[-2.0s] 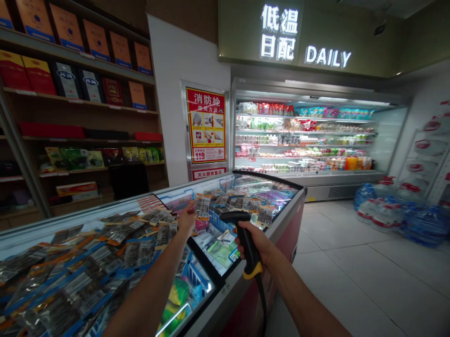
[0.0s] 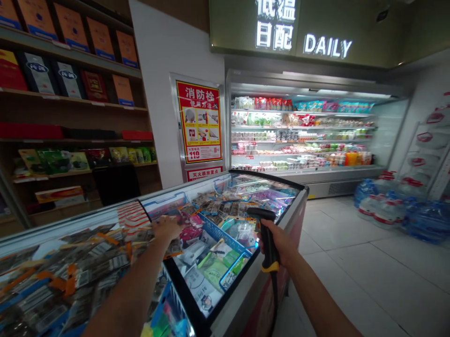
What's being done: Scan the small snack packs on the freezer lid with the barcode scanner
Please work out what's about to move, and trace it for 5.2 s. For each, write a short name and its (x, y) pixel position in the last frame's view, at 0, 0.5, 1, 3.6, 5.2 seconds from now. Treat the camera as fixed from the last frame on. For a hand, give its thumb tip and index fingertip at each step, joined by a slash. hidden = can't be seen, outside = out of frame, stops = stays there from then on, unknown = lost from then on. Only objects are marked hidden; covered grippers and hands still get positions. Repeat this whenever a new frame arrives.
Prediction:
black and yellow barcode scanner: (266, 236) (262, 234) (274, 236) (307, 243) (248, 263)
left hand: (184, 222)/(179, 218) (129, 242)/(129, 243) (210, 219)/(209, 220) (258, 233)/(259, 221) unknown
right hand: (262, 220)/(259, 227) (257, 219)/(256, 229) (268, 220)/(266, 228) (302, 225)/(299, 232) (242, 238)/(237, 249)

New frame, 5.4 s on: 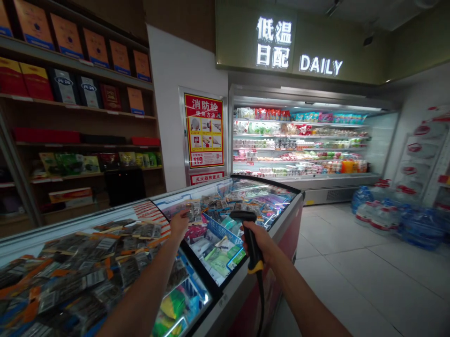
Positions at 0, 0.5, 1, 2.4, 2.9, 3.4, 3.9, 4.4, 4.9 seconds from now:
black and yellow barcode scanner: (250, 238) (250, 231) (246, 228) (247, 237) (238, 243) (243, 235) (256, 229) (266, 225) (257, 225)
small orange-edged snack pack: (188, 211) (148, 231) (157, 231) hidden hidden hidden hidden hidden hidden
small orange-edged snack pack: hidden hidden hidden hidden (198, 214) (176, 213) (115, 232) hidden hidden
left hand: (186, 220)/(188, 210) (136, 224)/(133, 216) (202, 216)/(202, 211) unknown
right hand: (245, 222)/(242, 230) (245, 218)/(244, 225) (241, 216)/(239, 222) (241, 221)/(238, 229) (232, 226)/(230, 235) (238, 220)/(235, 227) (253, 216)/(252, 222) (262, 213)/(261, 219) (254, 213)/(253, 219)

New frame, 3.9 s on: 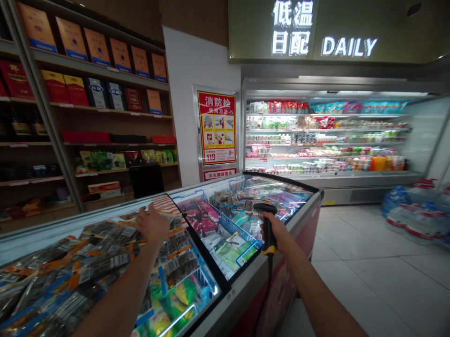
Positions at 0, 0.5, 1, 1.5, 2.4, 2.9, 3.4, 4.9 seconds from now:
black and yellow barcode scanner: (267, 227) (277, 224) (268, 223) (266, 226) (254, 228) (256, 224) (271, 222) (256, 230)
small clear snack pack: hidden hidden hidden (233, 209) (203, 206) hidden hidden hidden
left hand: (163, 216)/(155, 204) (228, 211)/(228, 203) (234, 214)/(234, 214) (234, 214)/(231, 205) (202, 215)/(202, 201) unknown
right hand: (264, 213)/(263, 220) (274, 211)/(272, 217) (265, 211)/(264, 217) (261, 213)/(259, 219) (249, 213)/(246, 220) (251, 210)/(249, 217) (267, 209)/(266, 216) (252, 214)/(249, 222)

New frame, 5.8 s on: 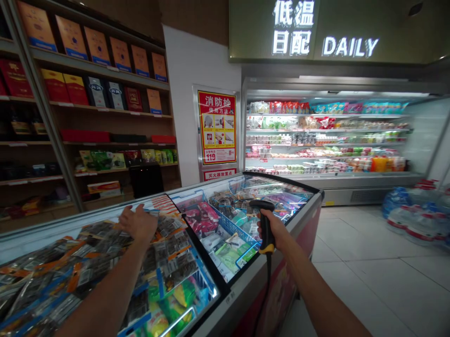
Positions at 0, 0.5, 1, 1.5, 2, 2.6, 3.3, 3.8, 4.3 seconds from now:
black and yellow barcode scanner: (265, 225) (273, 221) (267, 221) (274, 225) (270, 226) (260, 234) (254, 228) (248, 227) (246, 226)
small blue-edged snack pack: hidden hidden hidden hidden (229, 212) (222, 205) (220, 205) (189, 203) (132, 222)
left hand: (147, 212)/(146, 205) (219, 200)/(217, 193) (226, 210)/(231, 203) (233, 210)/(226, 201) (224, 204)/(224, 206) (220, 211)/(220, 210) (219, 215)/(216, 212) (189, 211)/(186, 211) (133, 224)/(121, 220)
right hand: (261, 211)/(259, 217) (270, 208)/(267, 214) (264, 209)/(262, 214) (269, 211)/(267, 217) (266, 210)/(263, 216) (256, 217)/(252, 224) (250, 211)/(245, 220) (244, 211)/(241, 219) (243, 211)/(239, 219)

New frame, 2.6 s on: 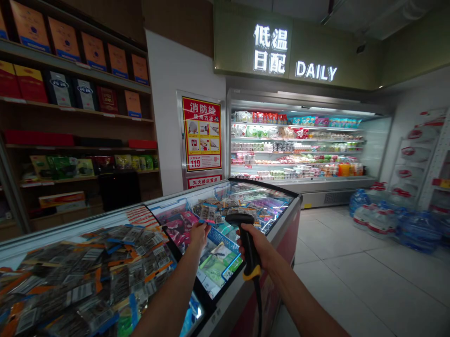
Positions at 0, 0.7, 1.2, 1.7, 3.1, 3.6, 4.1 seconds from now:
black and yellow barcode scanner: (247, 242) (241, 237) (235, 236) (232, 235) (242, 236) (247, 236) (238, 241)
small blue-edged snack pack: (207, 214) (206, 215) (172, 214) (100, 241) hidden hidden hidden
left hand: (205, 221)/(206, 219) (204, 225)/(201, 223) (172, 224)/(167, 224) (102, 244)/(86, 241) (201, 227)/(203, 223) (210, 225)/(210, 216) unknown
right hand: (242, 225)/(238, 233) (236, 220)/(231, 229) (231, 219)/(227, 228) (229, 220)/(226, 228) (238, 222)/(235, 229) (243, 222)/(239, 229) (234, 224)/(230, 233)

